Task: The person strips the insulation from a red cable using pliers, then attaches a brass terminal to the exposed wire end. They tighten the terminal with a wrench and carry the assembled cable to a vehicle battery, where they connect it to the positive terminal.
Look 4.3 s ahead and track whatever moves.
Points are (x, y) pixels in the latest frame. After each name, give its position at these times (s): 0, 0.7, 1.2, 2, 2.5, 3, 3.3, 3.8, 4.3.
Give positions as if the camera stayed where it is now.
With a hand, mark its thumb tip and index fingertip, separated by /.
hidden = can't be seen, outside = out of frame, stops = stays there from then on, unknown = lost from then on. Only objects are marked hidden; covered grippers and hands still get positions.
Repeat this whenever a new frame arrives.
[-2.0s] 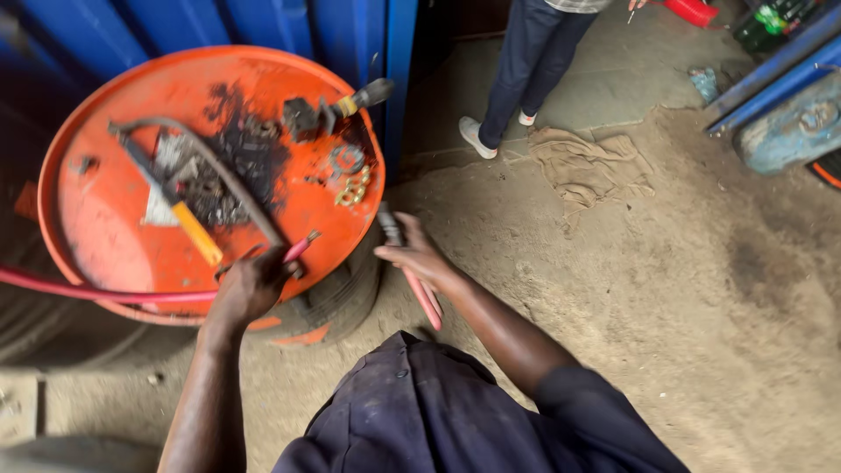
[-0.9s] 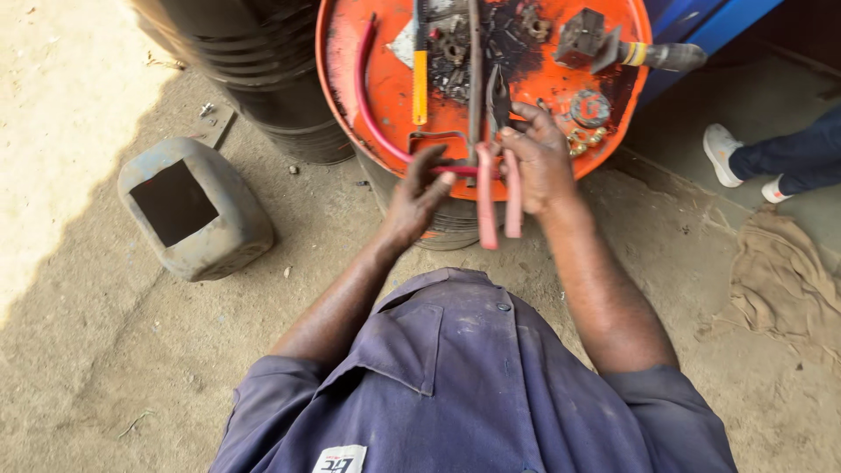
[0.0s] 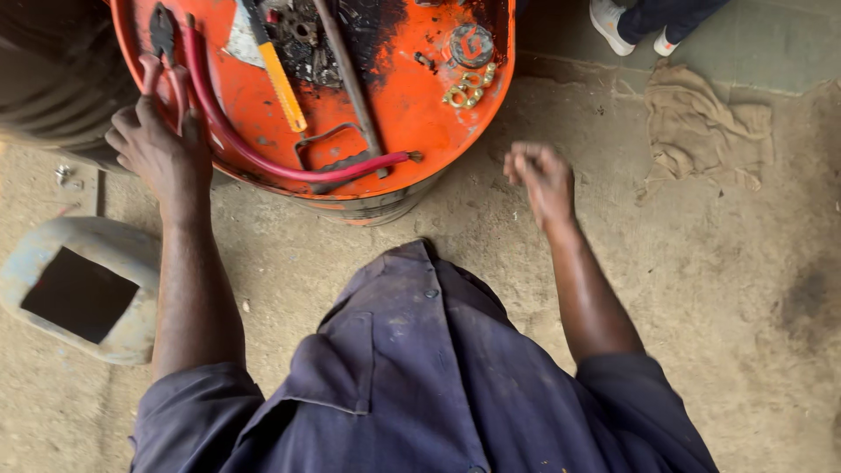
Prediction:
pliers with pink-red handles: (163, 72) outside stops
brass battery terminal: (481, 79) (506, 65) (518, 67) (515, 128) (494, 136) (503, 124) (518, 122) (528, 108) (509, 110)
left hand: (196, 107)/(151, 82) (282, 217)/(268, 208) (426, 160)/(422, 149) (499, 147)/(491, 115) (473, 152)/(472, 126) (484, 142)/(484, 129) (487, 143)/(488, 125) (505, 135)/(491, 116) (491, 136)/(472, 116)
right hand: (516, 155)/(514, 145) (509, 79)/(506, 60) (520, 98)/(527, 79) (515, 132)/(509, 136) (491, 140)/(482, 139) (504, 133)/(496, 132) (526, 120)/(511, 119) (529, 134)/(533, 118) (516, 119)/(506, 110)

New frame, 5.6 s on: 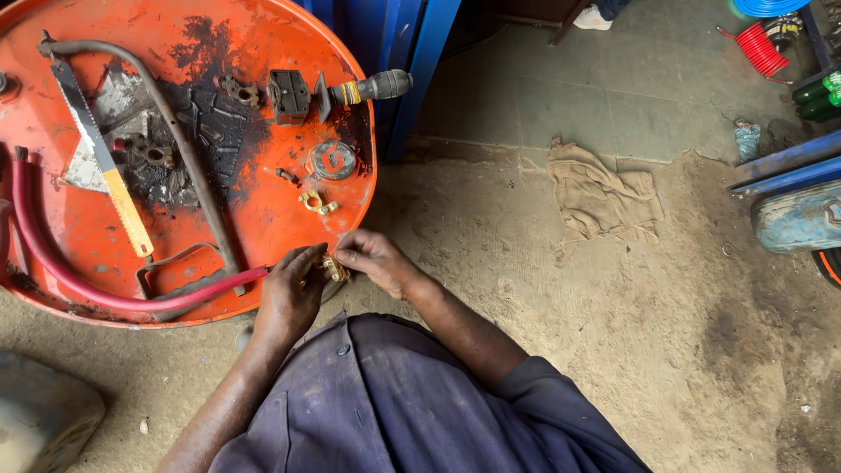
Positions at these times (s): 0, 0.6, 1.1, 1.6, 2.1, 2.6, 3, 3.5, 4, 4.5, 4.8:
brass battery terminal: (331, 268) (339, 262) (333, 257) (335, 253) (338, 251) (336, 251) (338, 250) (335, 249) (328, 235) (311, 212) (309, 218)
left hand: (327, 271)/(322, 245) (334, 267)/(324, 240) (329, 262)/(320, 236) (329, 262)/(321, 234) (330, 259)/(321, 232) (331, 258)/(320, 233) (332, 259)/(322, 233) (332, 255)/(319, 229) (321, 242)/(305, 214) (288, 250)/(273, 225) (317, 237)/(297, 200)
right hand: (339, 251)/(333, 255) (345, 242)/(339, 255) (358, 234)/(347, 239) (349, 242)/(347, 235) (354, 228)/(341, 241) (345, 237)/(338, 232) (351, 235)/(343, 235) (343, 229)/(337, 236) (342, 233)/(330, 228) (314, 224)/(313, 205) (327, 198)/(328, 199)

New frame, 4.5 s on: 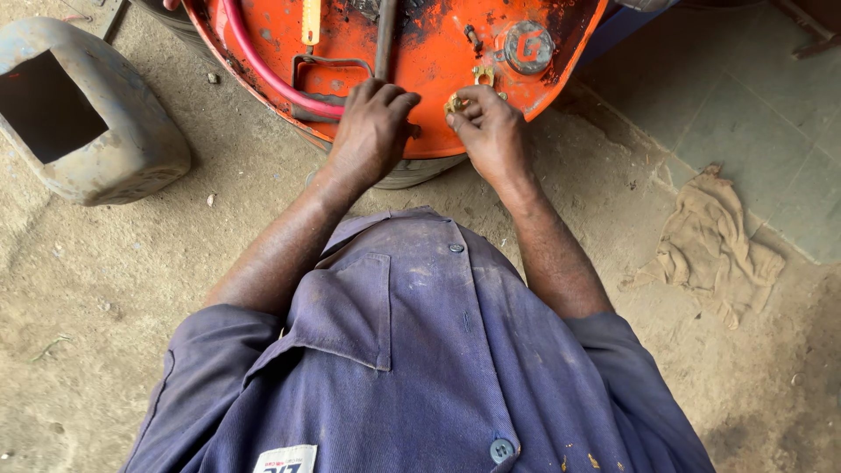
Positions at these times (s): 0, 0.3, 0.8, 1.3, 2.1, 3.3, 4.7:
left hand: (417, 131)/(418, 97) (458, 135)/(462, 84) (462, 128)/(462, 117) (456, 127)/(459, 136) (454, 118)/(464, 130) (450, 118)/(460, 130) (444, 112)/(453, 95)
right hand: (452, 119)/(462, 98) (490, 99)/(489, 101) (505, 110)/(495, 103) (479, 116)/(487, 101) (475, 110)/(476, 104) (471, 109)/(471, 100) (460, 101)/(449, 95)

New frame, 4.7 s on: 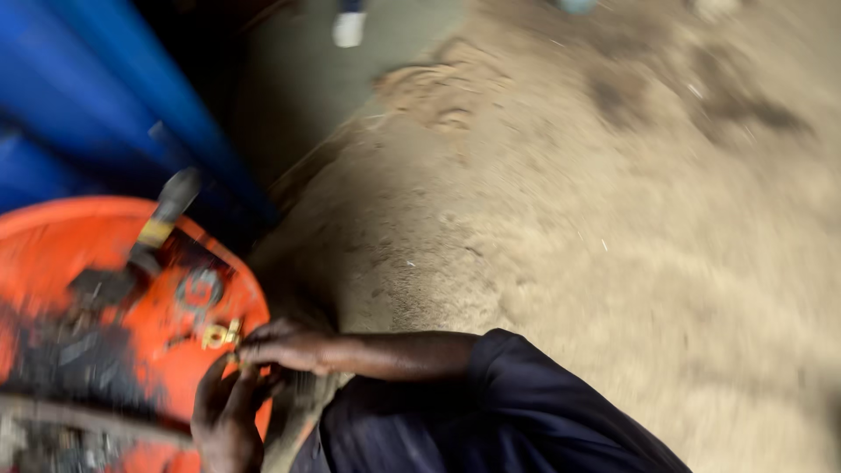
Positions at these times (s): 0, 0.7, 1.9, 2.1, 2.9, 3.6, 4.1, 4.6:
brass battery terminal: (239, 357) (272, 373) (254, 432) (251, 439) (270, 434) (262, 416) (239, 429) (226, 417)
left hand: (243, 373)/(232, 356) (250, 418)/(234, 400) (239, 466)/(228, 447) (241, 469)/(229, 448) (259, 462)/(251, 448) (242, 439)/(253, 421) (208, 433)/(233, 425) (203, 440)/(213, 430)
right hand: (239, 352)/(233, 357) (274, 367)/(264, 363) (262, 426)/(247, 414) (267, 440)/(247, 418) (279, 438)/(260, 421) (268, 423)/(261, 410) (250, 427)/(242, 418) (234, 415)/(213, 395)

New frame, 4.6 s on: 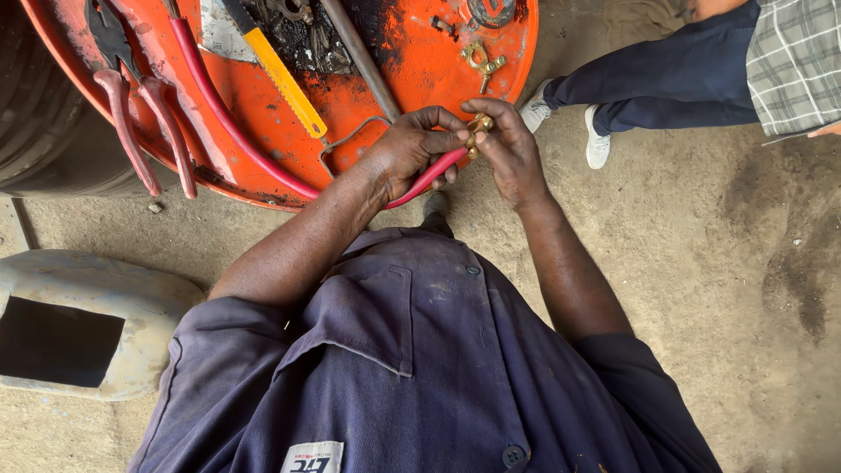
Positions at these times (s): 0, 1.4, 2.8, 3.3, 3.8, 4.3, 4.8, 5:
thick red cable: (271, 168) (232, 156) (326, 152) (340, 156) (311, 159) (294, 165) stops
brass battery terminal: (478, 133) (442, 114) (472, 115) (473, 117) (473, 118) (469, 119) stops
left hand: (463, 132)/(460, 133) (425, 150)/(436, 113) (508, 55)/(513, 43) (478, 105)/(471, 99) (473, 108)/(465, 109) (465, 117)/(461, 110) (466, 118)/(466, 110) (468, 116)/(455, 115)
right hand: (478, 137)/(475, 106) (446, 113)/(440, 85) (470, 110)/(459, 93) (478, 113)/(466, 94) (470, 114)/(458, 98) (468, 116)/(458, 95) stops

